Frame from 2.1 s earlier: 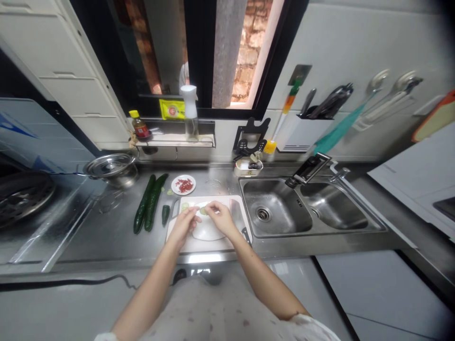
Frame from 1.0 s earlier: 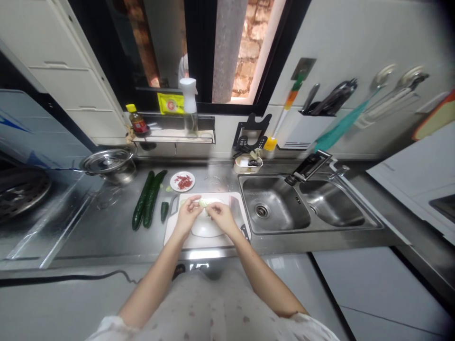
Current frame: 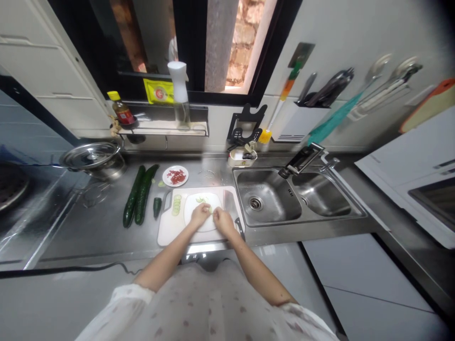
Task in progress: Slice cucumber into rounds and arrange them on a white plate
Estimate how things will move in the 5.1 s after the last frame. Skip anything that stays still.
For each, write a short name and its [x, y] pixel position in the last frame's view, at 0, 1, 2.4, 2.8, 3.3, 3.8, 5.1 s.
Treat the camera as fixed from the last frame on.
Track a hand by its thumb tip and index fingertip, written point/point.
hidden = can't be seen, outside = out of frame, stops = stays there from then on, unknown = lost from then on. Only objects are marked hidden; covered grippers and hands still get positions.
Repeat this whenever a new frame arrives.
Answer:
left hand: [207, 213]/[209, 207] [210, 210]/[211, 207] [210, 206]/[211, 203] [211, 206]/[211, 202] [212, 205]/[212, 203] [210, 210]/[211, 206] [174, 213]/[171, 210]
right hand: [216, 214]/[214, 214] [216, 216]/[215, 215] [217, 213]/[216, 213] [217, 213]/[217, 214] [217, 210]/[216, 211] [215, 215]/[214, 215] [209, 225]/[208, 227]

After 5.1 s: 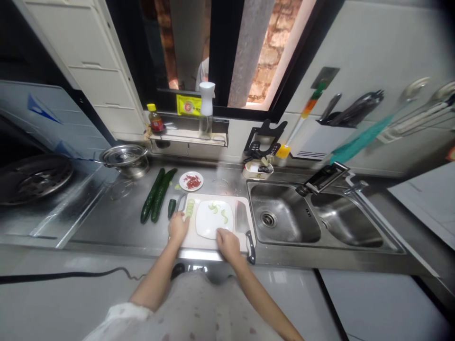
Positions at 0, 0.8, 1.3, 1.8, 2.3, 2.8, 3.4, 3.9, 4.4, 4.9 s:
thin cucumber slice: [187, 215] [190, 210] [202, 214] [203, 213] [206, 212] [205, 210] [206, 209] [207, 208] [213, 209] [223, 213]
left hand: [187, 217]/[184, 213] [190, 212]/[187, 209] [202, 215]/[199, 208] [200, 208]/[203, 212] [205, 210]/[208, 211] [206, 214]/[204, 203] [208, 211]/[203, 201] [208, 212]/[205, 205] [211, 212]/[208, 207] [218, 214]/[217, 211]
right hand: [219, 233]/[217, 236] [217, 227]/[214, 224] [205, 212]/[203, 214] [207, 210]/[206, 213] [208, 210]/[207, 214] [209, 210]/[208, 212] [209, 210]/[209, 212] [211, 208]/[215, 213] [219, 208]/[220, 210] [227, 211]/[227, 212]

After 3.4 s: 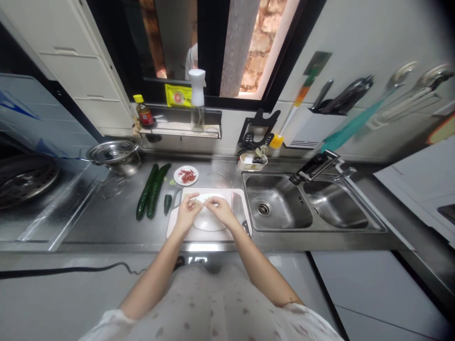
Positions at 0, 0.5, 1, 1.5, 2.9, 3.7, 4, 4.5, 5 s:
thin cucumber slice: [202, 202] [203, 201] [210, 202] [220, 205] [222, 208] stops
left hand: [204, 204]/[199, 194] [204, 204]/[201, 198] [208, 205]/[205, 200] [214, 206]/[214, 204] [218, 213]/[221, 211] [216, 213]/[222, 209] [216, 213]/[222, 210] [219, 209]/[220, 207] [207, 214]/[209, 211]
right hand: [206, 203]/[205, 205] [207, 201]/[211, 205] [215, 201]/[216, 202] [224, 203]/[223, 204] [227, 206]/[227, 205] [226, 212]/[225, 212] [225, 214]/[224, 213] stops

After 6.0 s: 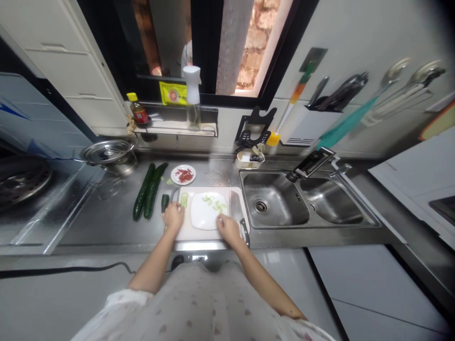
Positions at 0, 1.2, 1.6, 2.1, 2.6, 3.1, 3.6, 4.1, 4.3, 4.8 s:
thin cucumber slice: [183, 206] [195, 207] [202, 206] [202, 207] [202, 206] [201, 204] [202, 203] [205, 202] [206, 203] [208, 208]
left hand: [181, 207]/[180, 206] [196, 205]/[193, 206] [200, 206]/[198, 207] [200, 205]/[197, 202] [200, 202]/[203, 202] [202, 204]/[199, 196] [204, 203]/[199, 194] [206, 205]/[202, 194] [207, 206]/[204, 197] [207, 208]/[206, 200]
right hand: [219, 219]/[218, 221] [211, 214]/[209, 211] [205, 207]/[201, 201] [207, 204]/[204, 205] [207, 202]/[203, 203] [207, 204]/[204, 207] [206, 204]/[205, 207] [209, 205]/[208, 207] [210, 206]/[209, 209] [211, 211]/[210, 212]

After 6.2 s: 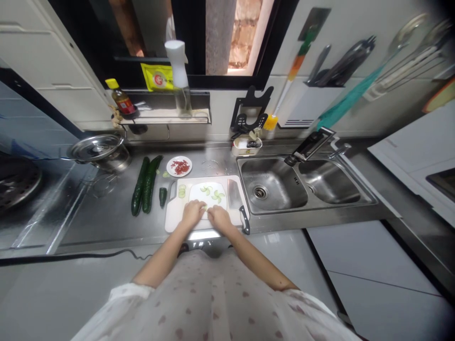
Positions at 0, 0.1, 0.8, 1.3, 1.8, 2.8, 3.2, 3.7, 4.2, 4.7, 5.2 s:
thin cucumber slice: [181, 195] [181, 195] [181, 195] [181, 195] [181, 195] [183, 192] [184, 192] [191, 198] [202, 199] stops
left hand: [204, 208]/[205, 205] [204, 209]/[205, 206] [205, 209]/[206, 206] [205, 209]/[206, 205] [203, 206]/[204, 203] [183, 192]/[181, 193] [181, 192]/[181, 192] [190, 194]/[188, 193] [205, 200]/[202, 196] [202, 196]/[206, 198] [202, 200]/[202, 193]
right hand: [210, 214]/[209, 214] [210, 214]/[208, 213] [209, 214]/[208, 214] [210, 214]/[209, 214] [211, 213]/[209, 213] [212, 213]/[209, 210] [212, 213]/[209, 210] [210, 206]/[207, 200] [206, 203]/[204, 204] stops

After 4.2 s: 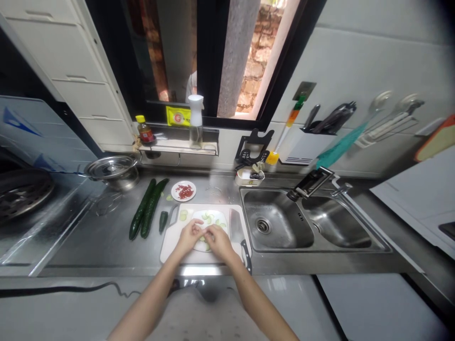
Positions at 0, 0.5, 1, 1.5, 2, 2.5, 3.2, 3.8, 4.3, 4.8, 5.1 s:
thin cucumber slice: [203, 228] [202, 232] [204, 230] [205, 226] [205, 223] [207, 227] [207, 236] [207, 239] stops
left hand: [206, 229]/[203, 224] [203, 225]/[206, 227] [203, 230]/[203, 222] [205, 228]/[203, 221] [205, 224]/[204, 220] [206, 229]/[205, 224] [203, 239]/[203, 238] [204, 242]/[204, 242] stops
right hand: [206, 233]/[204, 233] [207, 230]/[205, 232] [208, 230]/[207, 233] [207, 230]/[207, 231] [207, 228]/[208, 230] [210, 229]/[209, 230] [211, 236]/[209, 238] [211, 239]/[211, 239] [210, 239]/[211, 237] [208, 242]/[207, 244] [208, 242]/[207, 243]

